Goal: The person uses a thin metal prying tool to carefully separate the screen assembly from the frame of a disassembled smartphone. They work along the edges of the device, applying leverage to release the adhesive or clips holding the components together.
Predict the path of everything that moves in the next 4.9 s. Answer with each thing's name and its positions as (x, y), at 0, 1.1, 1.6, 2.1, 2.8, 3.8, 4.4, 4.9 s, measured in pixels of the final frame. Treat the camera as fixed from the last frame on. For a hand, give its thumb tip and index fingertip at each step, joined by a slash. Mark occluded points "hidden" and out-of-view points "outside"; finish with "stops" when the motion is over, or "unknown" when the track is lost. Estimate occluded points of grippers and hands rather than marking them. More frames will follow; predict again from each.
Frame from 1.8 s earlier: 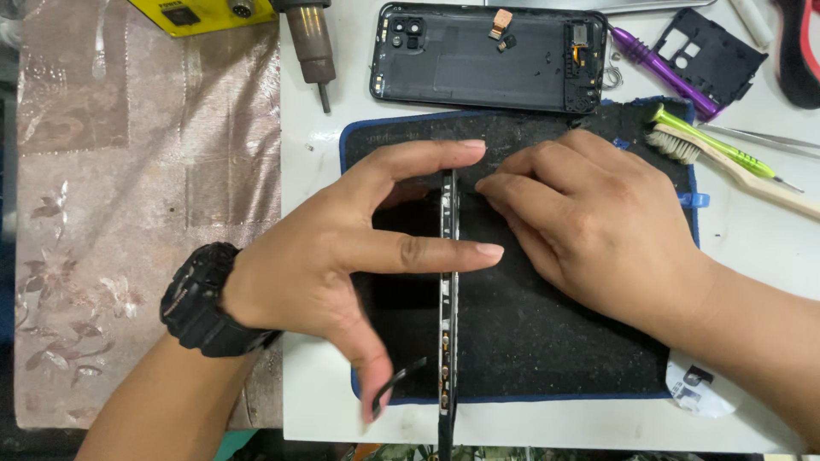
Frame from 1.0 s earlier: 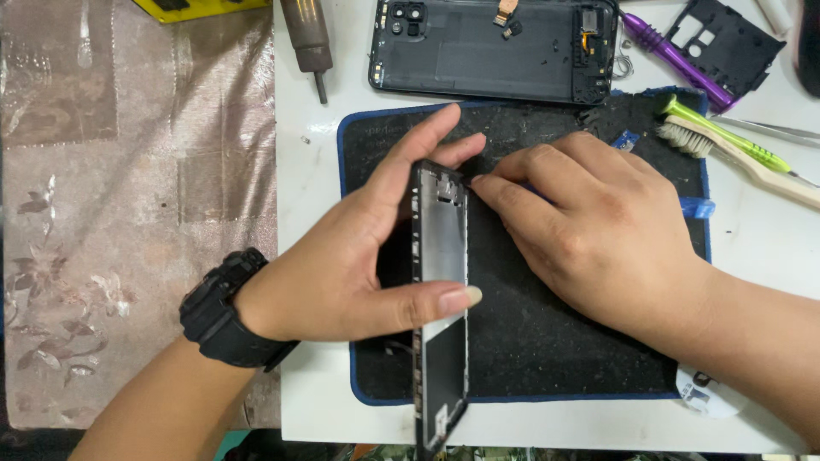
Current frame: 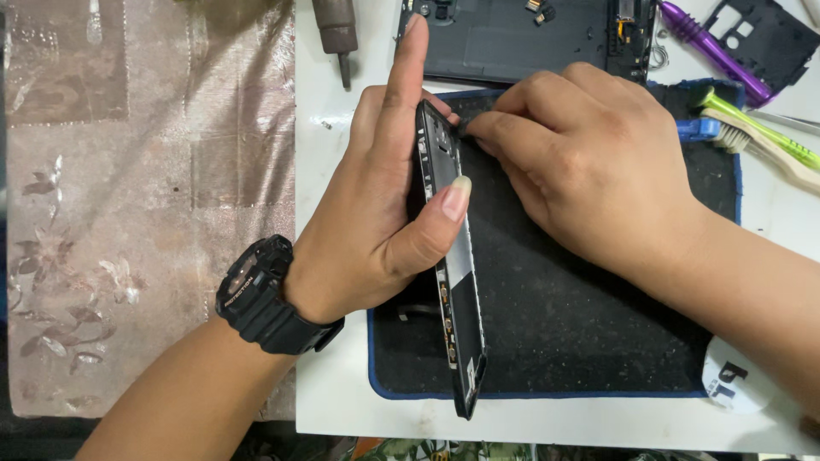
blue-handled blade prying tool: (589, 131) (600, 147) (608, 185) (614, 259) (583, 161) (609, 289) (588, 134) (585, 136)
left hand: (446, 202)/(394, 47) (449, 198)/(399, 50) (447, 192)/(404, 51) (444, 196)/(404, 53) (447, 204)/(407, 60) stops
right hand: (490, 148)/(482, 130) (496, 175)/(475, 141) (511, 218)/(482, 182) (529, 305)/(491, 254) (494, 177)/(475, 157) (536, 338)/(488, 288) (493, 150)/(473, 131) (493, 149)/(473, 130)

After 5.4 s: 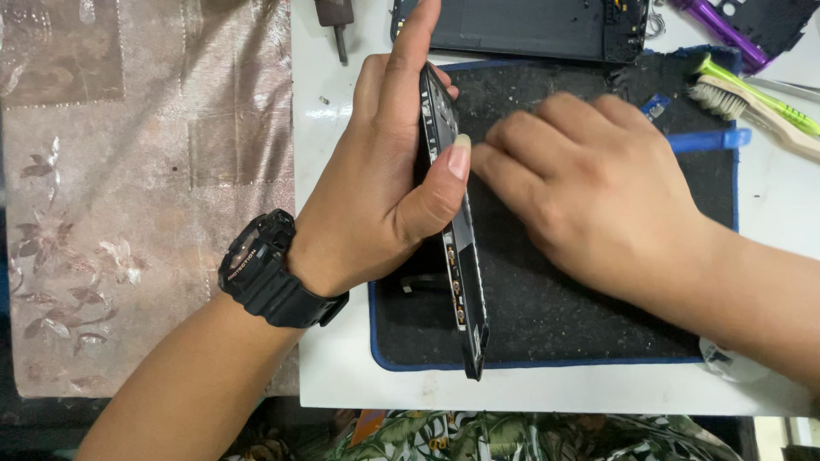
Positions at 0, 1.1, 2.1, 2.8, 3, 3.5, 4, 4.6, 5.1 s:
blue-handled blade prying tool: (607, 150) (611, 246) (621, 300) (626, 301) (618, 290) (620, 298) (619, 298) (622, 281) (600, 113)
left hand: (453, 164)/(410, 31) (455, 163)/(418, 35) (450, 163)/(417, 33) (451, 170)/(418, 43) (457, 165)/(419, 47) (453, 168)/(417, 38) (452, 169)/(418, 37) (453, 169)/(417, 33) (450, 172)/(417, 25)
right hand: (515, 192)/(487, 156) (541, 280)/(503, 245) (534, 358)/(500, 293) (543, 364)/(510, 304) (541, 353)/(512, 299) (552, 355)/(506, 306) (529, 335)/(508, 301) (524, 303)/(507, 270) (503, 137)/(496, 100)

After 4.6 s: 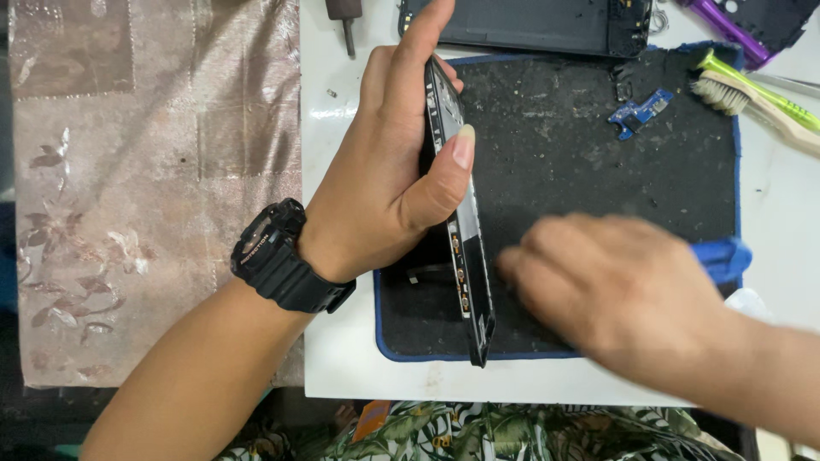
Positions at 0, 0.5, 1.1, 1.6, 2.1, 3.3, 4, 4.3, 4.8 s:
black and silver smartphone frame: (464, 213) (464, 216) (465, 212) (464, 215) (461, 212) (388, 119) (385, 126) (400, 131) (395, 131)
blue-handled blade prying tool: (625, 268) (604, 100) (595, 97) (596, 103) (627, 198) (605, 191) (606, 137) (589, 133) (591, 130)
left hand: (459, 154)/(424, 18) (457, 156)/(425, 10) (460, 153)/(426, 7) (457, 151)/(424, 8) (456, 149)/(422, 15) (457, 211)/outside (438, 214)/outside (449, 233)/outside (439, 224)/outside
right hand: (527, 291)/(510, 258) (507, 125)/(501, 88) (485, 105)/(486, 89) (502, 123)/(482, 96) (535, 251)/(499, 204) (550, 269)/(493, 192) (547, 171)/(516, 128) (515, 157)/(490, 122) (528, 161)/(490, 129)

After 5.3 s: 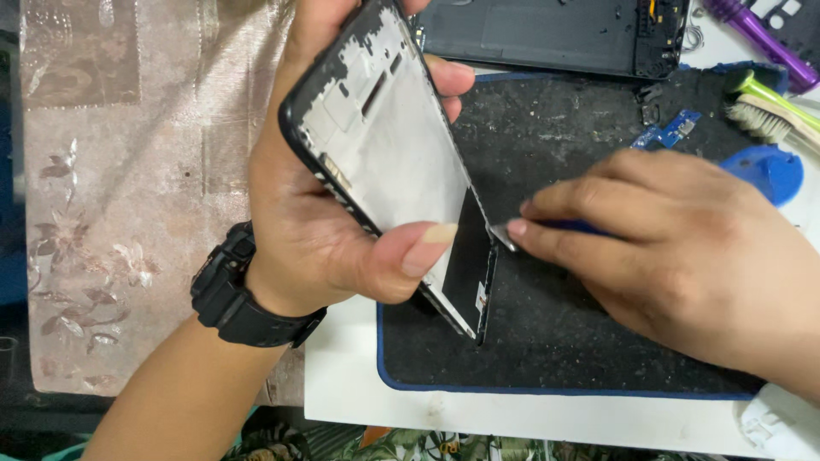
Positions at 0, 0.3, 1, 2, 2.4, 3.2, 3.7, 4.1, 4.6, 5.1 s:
black and silver smartphone frame: (401, 169) (386, 160) (397, 184) (404, 199) (402, 199) (445, 254) (451, 255) (449, 255) (456, 269) (450, 273)
blue-handled blade prying tool: (647, 211) (657, 206) (652, 211) (647, 221) (644, 221) (652, 239) (640, 223) (637, 225) (651, 234) (638, 228)
left hand: (460, 242)/outside (446, 245)/outside (465, 310)/(333, 14) (459, 296)/(330, 37) (448, 289)/(334, 69) (492, 320)/(401, 168) (504, 311)/(418, 200) (490, 308)/(412, 201) (477, 310)/(414, 214) (481, 338)/(434, 242)
right hand: (580, 268)/(512, 225) (584, 256)/(537, 219) (582, 255)/(529, 216) (563, 253)/(530, 214) (561, 254)/(528, 215) (573, 283)/(520, 223) (558, 251)/(525, 212) (557, 251)/(523, 210) (575, 274)/(522, 214) (558, 256)/(525, 216)

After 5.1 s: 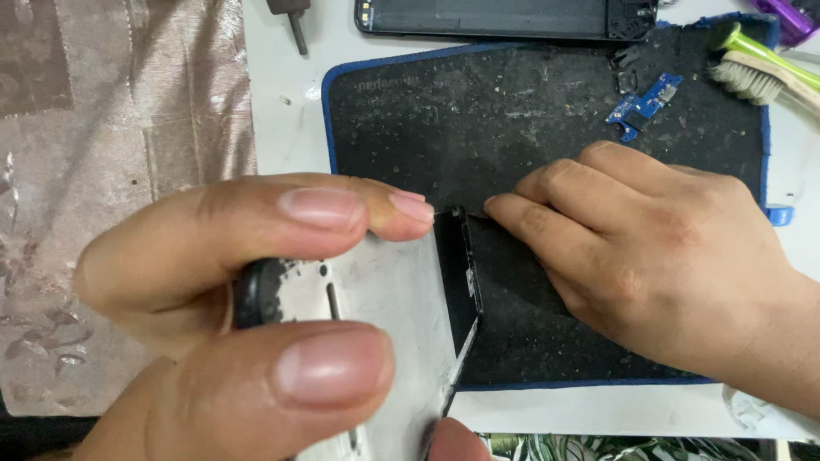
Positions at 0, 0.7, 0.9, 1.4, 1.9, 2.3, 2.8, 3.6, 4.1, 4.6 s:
blue-handled blade prying tool: (632, 215) (636, 227) (628, 225) (636, 164) (632, 204) (631, 202) (635, 205) (630, 206) (633, 206) (632, 220)
left hand: (443, 380)/(345, 310) (455, 396)/(370, 307) (455, 396)/(361, 311) (443, 385)/(360, 297) (439, 397)/(345, 310) (457, 399)/(370, 318) (465, 413)/(371, 327) (403, 410)/(336, 311) (478, 395)/(366, 330) (450, 397)/(350, 326)
right hand: (542, 248)/(502, 207) (549, 268)/(495, 225) (548, 261)/(497, 214) (539, 216)/(505, 184) (508, 225)/(504, 194) (507, 225)/(499, 200) (506, 228)/(505, 204) (503, 224)/(496, 201) (499, 233)/(506, 219) (503, 245)/(503, 230)

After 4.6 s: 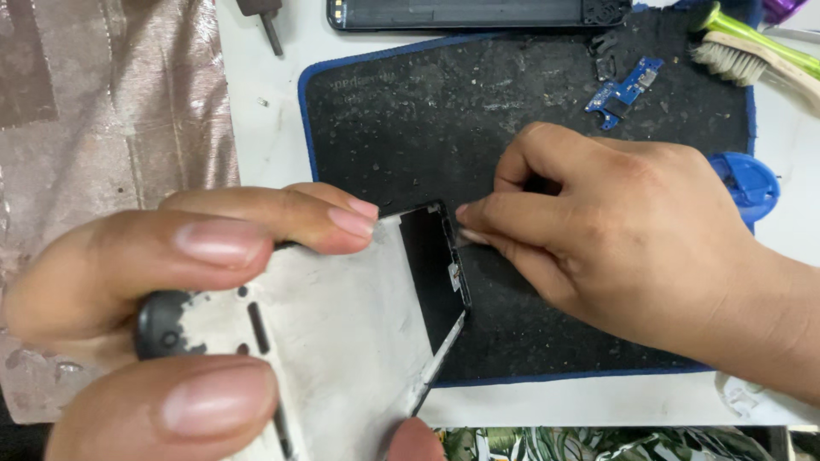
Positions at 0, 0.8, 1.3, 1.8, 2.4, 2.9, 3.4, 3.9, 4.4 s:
black and silver smartphone frame: (343, 333) (345, 342) (345, 335) (343, 345) (355, 352) (349, 330) (338, 318) (334, 300) (336, 295)
blue-handled blade prying tool: (615, 211) (604, 188) (623, 207) (603, 202) (620, 208) (623, 173) (609, 180) (607, 181) (621, 185)
left hand: (420, 401)/(285, 341) (427, 433)/(299, 363) (419, 437)/(315, 368) (385, 424)/(282, 353) (297, 434)/(279, 331) (466, 380)/(374, 197) (485, 384)/(413, 171) (487, 369)/(412, 147) (499, 368)/(398, 144)
right hand: (486, 241)/(485, 226) (511, 233)/(469, 198) (527, 281)/(469, 225) (509, 238)/(470, 207) (531, 289)/(470, 226) (517, 214)/(492, 188) (510, 224)/(479, 188) (512, 216)/(473, 179) (515, 237)/(470, 183)

